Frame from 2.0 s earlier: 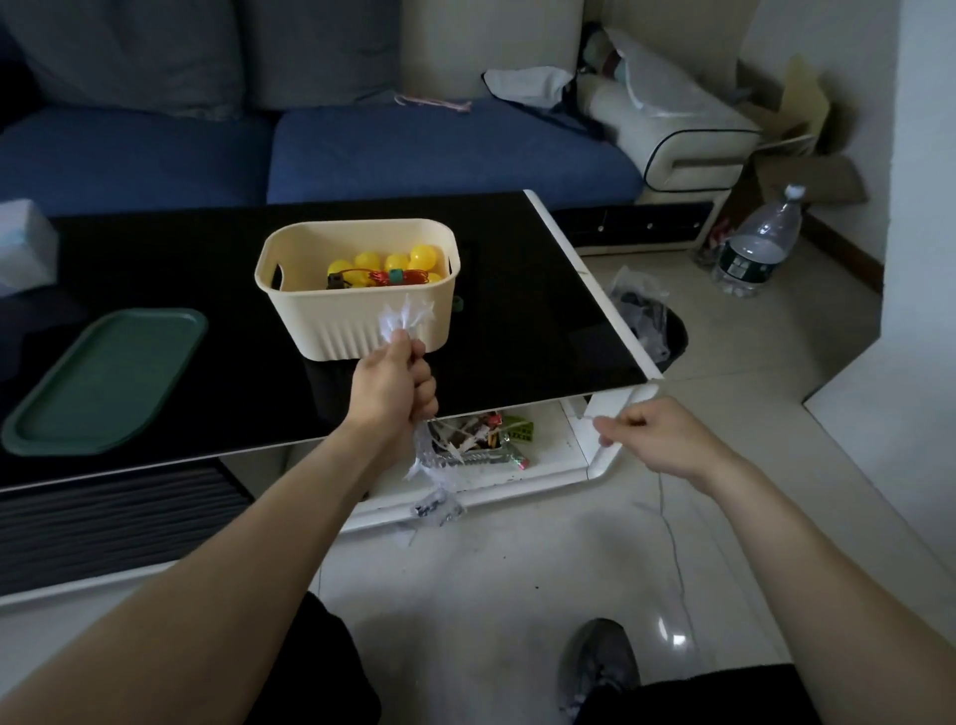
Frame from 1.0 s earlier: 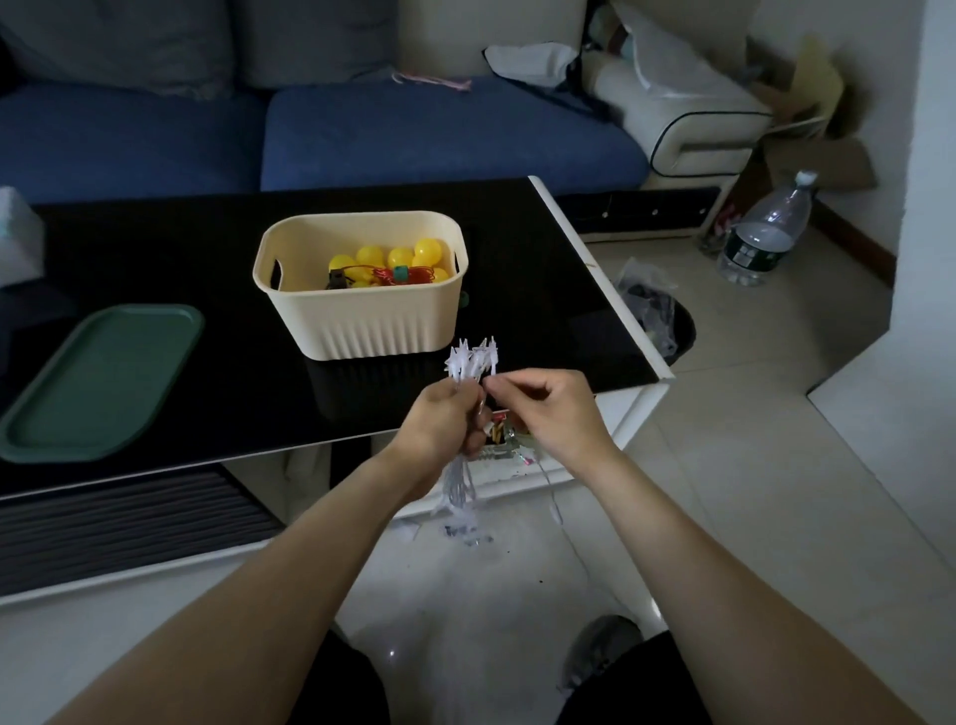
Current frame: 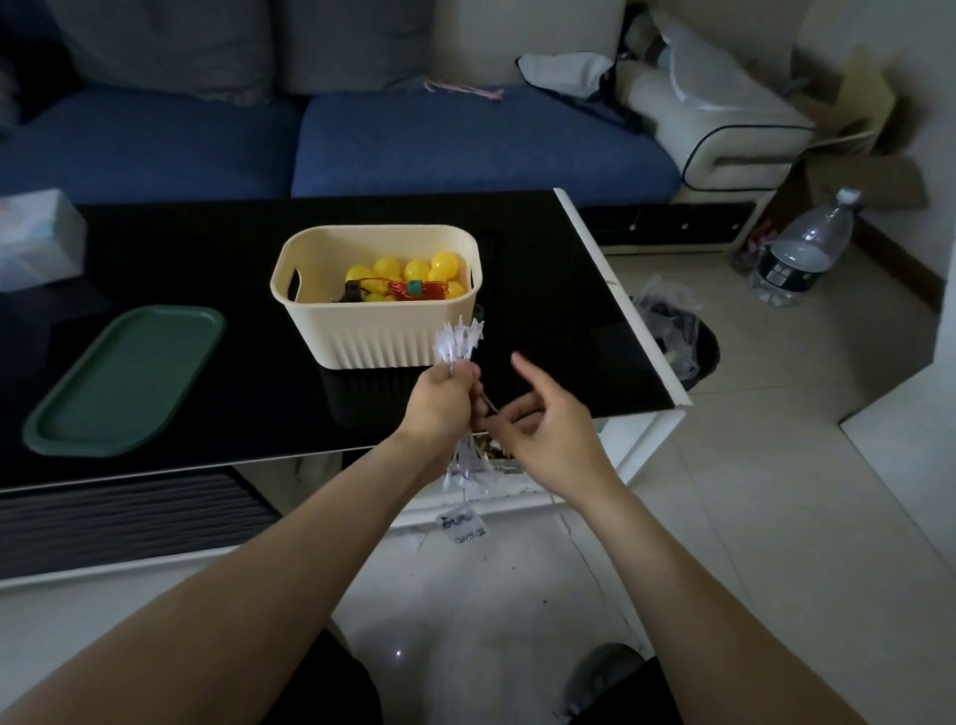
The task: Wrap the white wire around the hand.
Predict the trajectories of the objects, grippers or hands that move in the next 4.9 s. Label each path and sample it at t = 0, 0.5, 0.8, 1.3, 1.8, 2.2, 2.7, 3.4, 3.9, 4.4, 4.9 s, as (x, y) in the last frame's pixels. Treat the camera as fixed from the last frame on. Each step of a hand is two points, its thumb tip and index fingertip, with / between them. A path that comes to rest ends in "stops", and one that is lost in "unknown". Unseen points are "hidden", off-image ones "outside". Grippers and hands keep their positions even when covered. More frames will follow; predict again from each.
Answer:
white star string lights: (463, 419) (445, 410) (419, 422) (400, 417) (412, 426) (456, 424) (472, 436) (474, 441) (460, 442) (444, 416) (441, 420)
left hand: (463, 367)/(482, 382) (431, 360)/(443, 366) (413, 364)/(420, 371) (382, 358)/(389, 369) (406, 357)/(424, 361) (470, 381)/(471, 387) (489, 391)/(505, 410) (498, 408)/(494, 428) (480, 396)/(489, 413) (428, 372)/(436, 375) (423, 370)/(440, 367)
right hand: (486, 415)/(507, 355) (517, 441)/(514, 435) (519, 462)/(529, 459) (568, 418)/(577, 441) (579, 407)/(565, 399) (534, 395)/(521, 393) (513, 396)/(514, 389) (507, 405)/(508, 405) (500, 442)/(480, 386) (512, 440)/(509, 432) (507, 405)/(505, 395)

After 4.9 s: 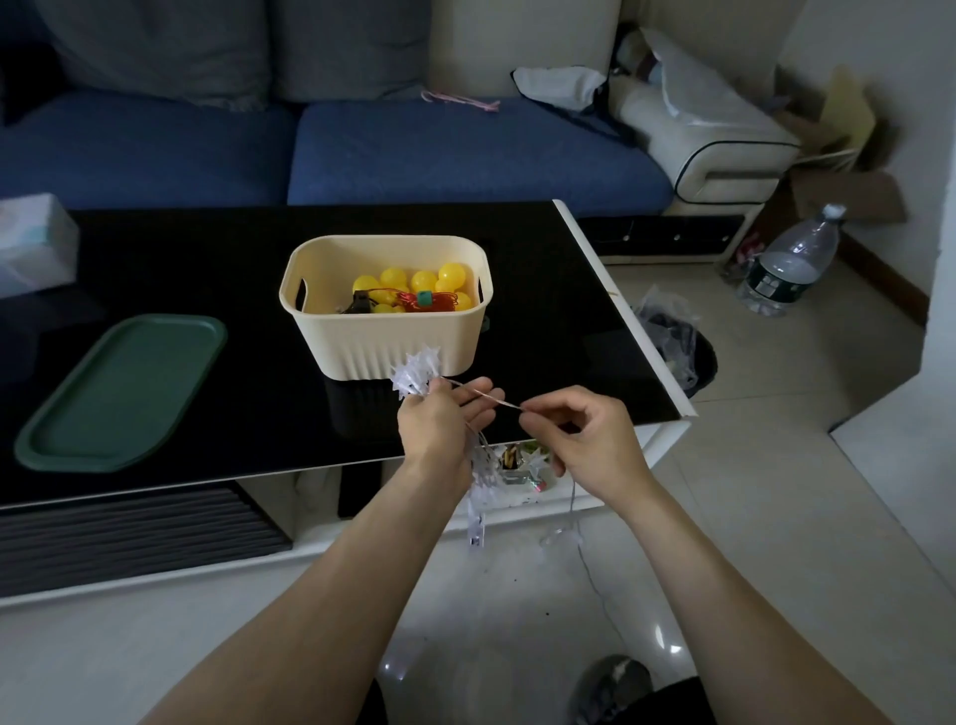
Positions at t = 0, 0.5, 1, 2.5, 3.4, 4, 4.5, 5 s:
white star string lights: (456, 433) (467, 419) (436, 402) (460, 464) (449, 447) (461, 463) (454, 461) (446, 449)
left hand: (437, 382)/(452, 379) (445, 377)/(449, 375) (403, 350)/(419, 356) (480, 405)/(492, 432) (470, 388)/(479, 404) (498, 415)/(499, 442) (502, 427)/(482, 439) (481, 402)/(466, 410)
right hand: (523, 418)/(522, 408) (521, 478)/(523, 454) (553, 458)/(569, 476) (533, 408)/(524, 447) (554, 489)/(538, 438) (551, 437)/(535, 407) (546, 417)/(537, 402) (565, 419)/(555, 419)

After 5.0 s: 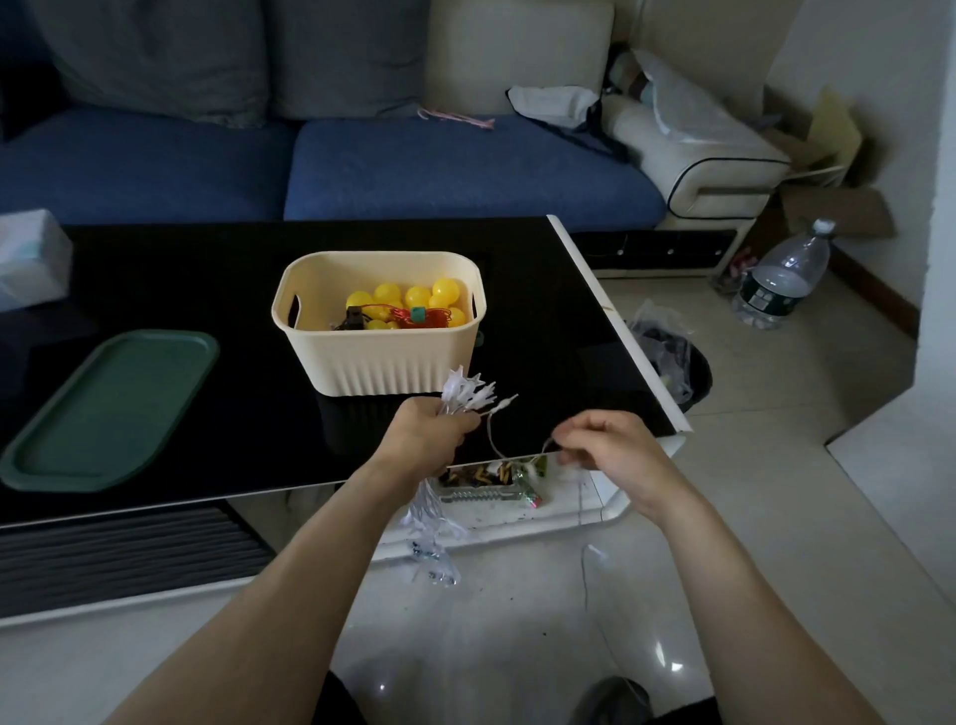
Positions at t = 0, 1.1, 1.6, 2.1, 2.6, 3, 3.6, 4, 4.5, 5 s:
white star string lights: (439, 466) (487, 460) (479, 468) (470, 437) (450, 441) (442, 424) (449, 436) (469, 451) (469, 472) (462, 460)
left hand: (474, 419)/(459, 427) (502, 401)/(527, 435) (498, 417)/(498, 445) (483, 393)/(492, 411) (465, 388)/(477, 409) (418, 364)/(432, 374) (452, 378)/(463, 390) (478, 402)/(497, 415) (489, 429)/(497, 467) (471, 400)/(483, 421)
right hand: (559, 436)/(549, 436) (514, 416)/(515, 422) (502, 432)/(490, 439) (532, 459)/(529, 459) (530, 438)/(542, 481) (553, 437)/(564, 483) (541, 453)/(540, 454) (480, 469)/(477, 463) (479, 480)/(520, 446) (509, 458)/(509, 469)

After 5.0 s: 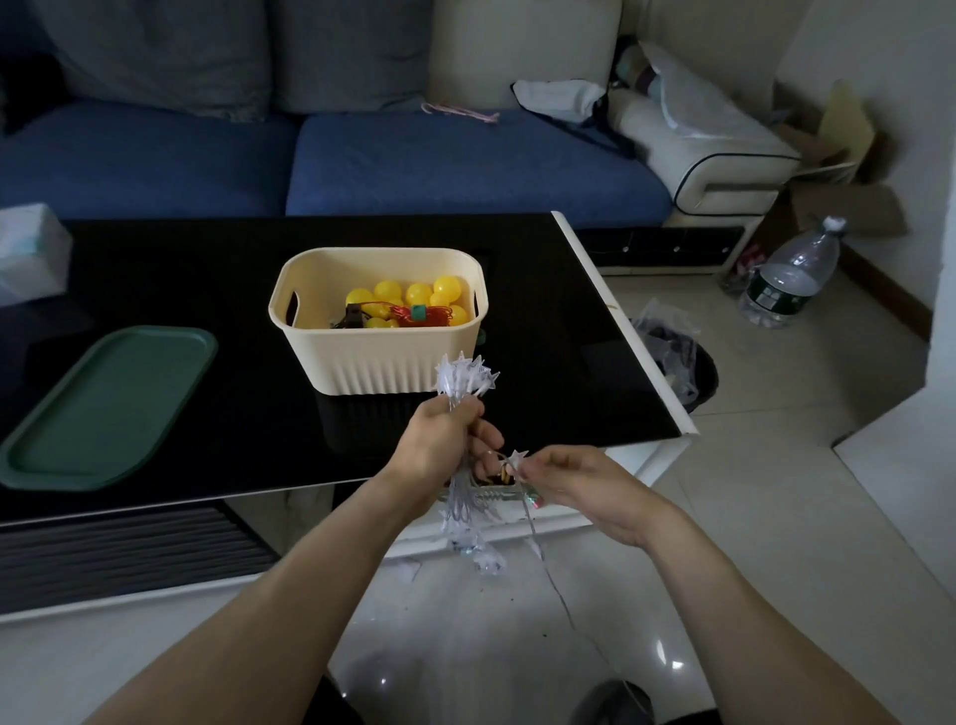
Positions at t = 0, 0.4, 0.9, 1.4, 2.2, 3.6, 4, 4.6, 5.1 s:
white star string lights: (462, 463) (456, 447) (473, 464) (472, 456) (467, 437) (476, 506) (468, 482) (484, 475) (484, 466)
left hand: (472, 402)/(484, 424) (471, 399)/(481, 416) (499, 418)/(506, 443) (499, 413)/(493, 447) (449, 376)/(456, 383) (501, 461)/(515, 484) (484, 437)/(492, 447) (511, 432)/(523, 456) (498, 420)/(513, 453)
right hand: (510, 462)/(510, 473) (522, 432)/(538, 422) (521, 425)/(505, 406) (517, 451)/(506, 395) (547, 449)/(544, 426) (501, 491)/(524, 476) (520, 512)/(518, 474) (520, 427)/(541, 410) (512, 424)/(503, 416)

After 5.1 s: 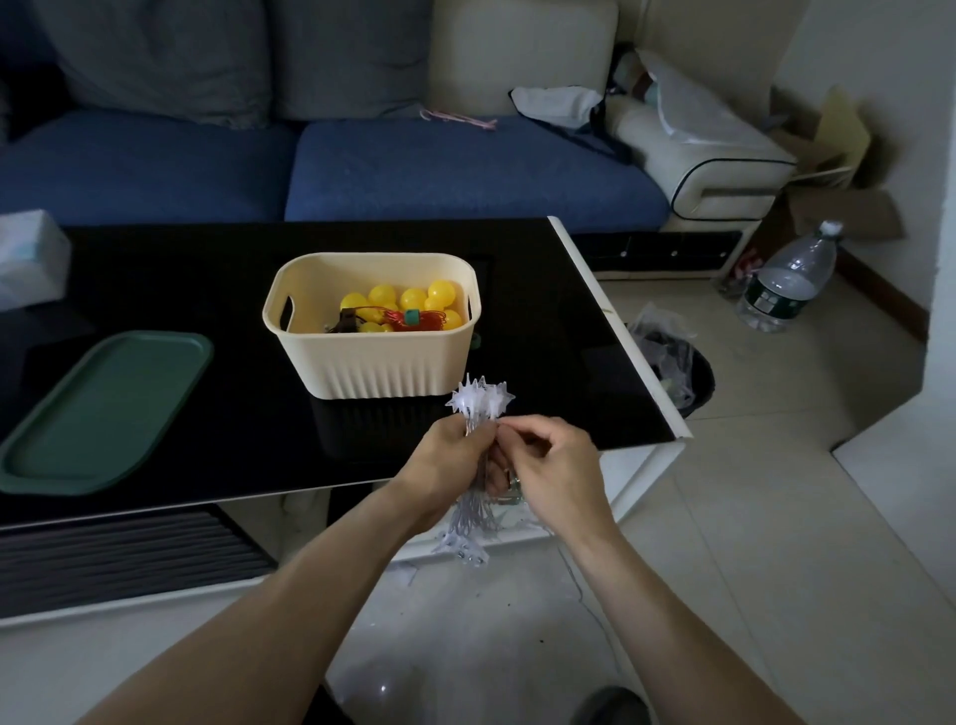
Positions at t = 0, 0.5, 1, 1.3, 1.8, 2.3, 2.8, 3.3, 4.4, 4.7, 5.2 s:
white star string lights: (475, 469) (454, 449) (445, 446) (408, 445) (420, 445) (437, 432) (457, 468) (453, 505) (458, 493) stops
left hand: (490, 424)/(504, 456) (450, 398)/(473, 413) (432, 375)/(432, 394) (381, 377)/(400, 394) (400, 371)/(416, 394) (440, 369)/(445, 401) (463, 403)/(481, 439) (491, 447)/(488, 483) (473, 421)/(481, 462) (477, 420)/(489, 455) (490, 426)/(496, 451)
right hand: (503, 428)/(494, 420) (479, 468)/(489, 478) (505, 493)/(509, 462) (534, 477)/(560, 449) (525, 465)/(536, 480) (505, 470)/(516, 484) (479, 486)/(489, 485) (464, 509)/(497, 492) (487, 444)/(477, 459) (489, 436)/(477, 446) (493, 441)/(492, 433)

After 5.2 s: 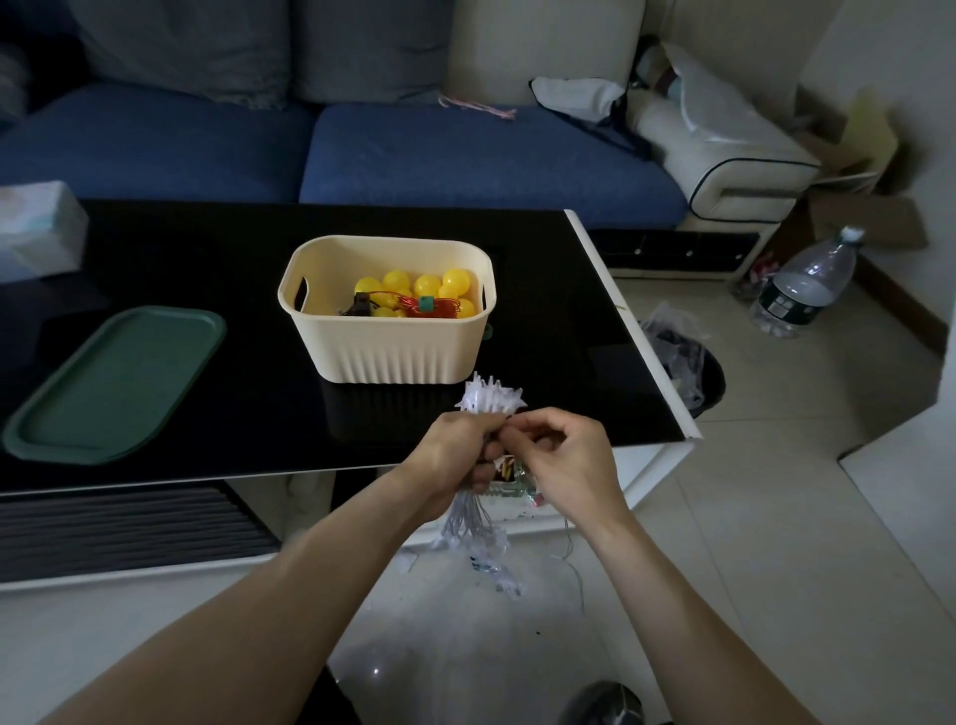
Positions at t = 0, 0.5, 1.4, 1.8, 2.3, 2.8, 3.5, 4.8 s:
white star string lights: (474, 478) (447, 416) (453, 424) (472, 454) (471, 503) (456, 492) (444, 458) (488, 463)
left hand: (501, 416)/(506, 442) (436, 358)/(462, 369) (457, 369)/(465, 382) (480, 396)/(495, 411) (502, 467)/(517, 497) (480, 441)/(489, 457) (458, 396)/(467, 401) (503, 411)/(520, 436)
right hand: (504, 431)/(503, 424) (486, 475)/(511, 479) (516, 478)/(530, 499) (506, 480)/(518, 472) (491, 514)/(530, 492) (507, 510)/(529, 500) (527, 451)/(512, 459) (518, 411)/(517, 406)

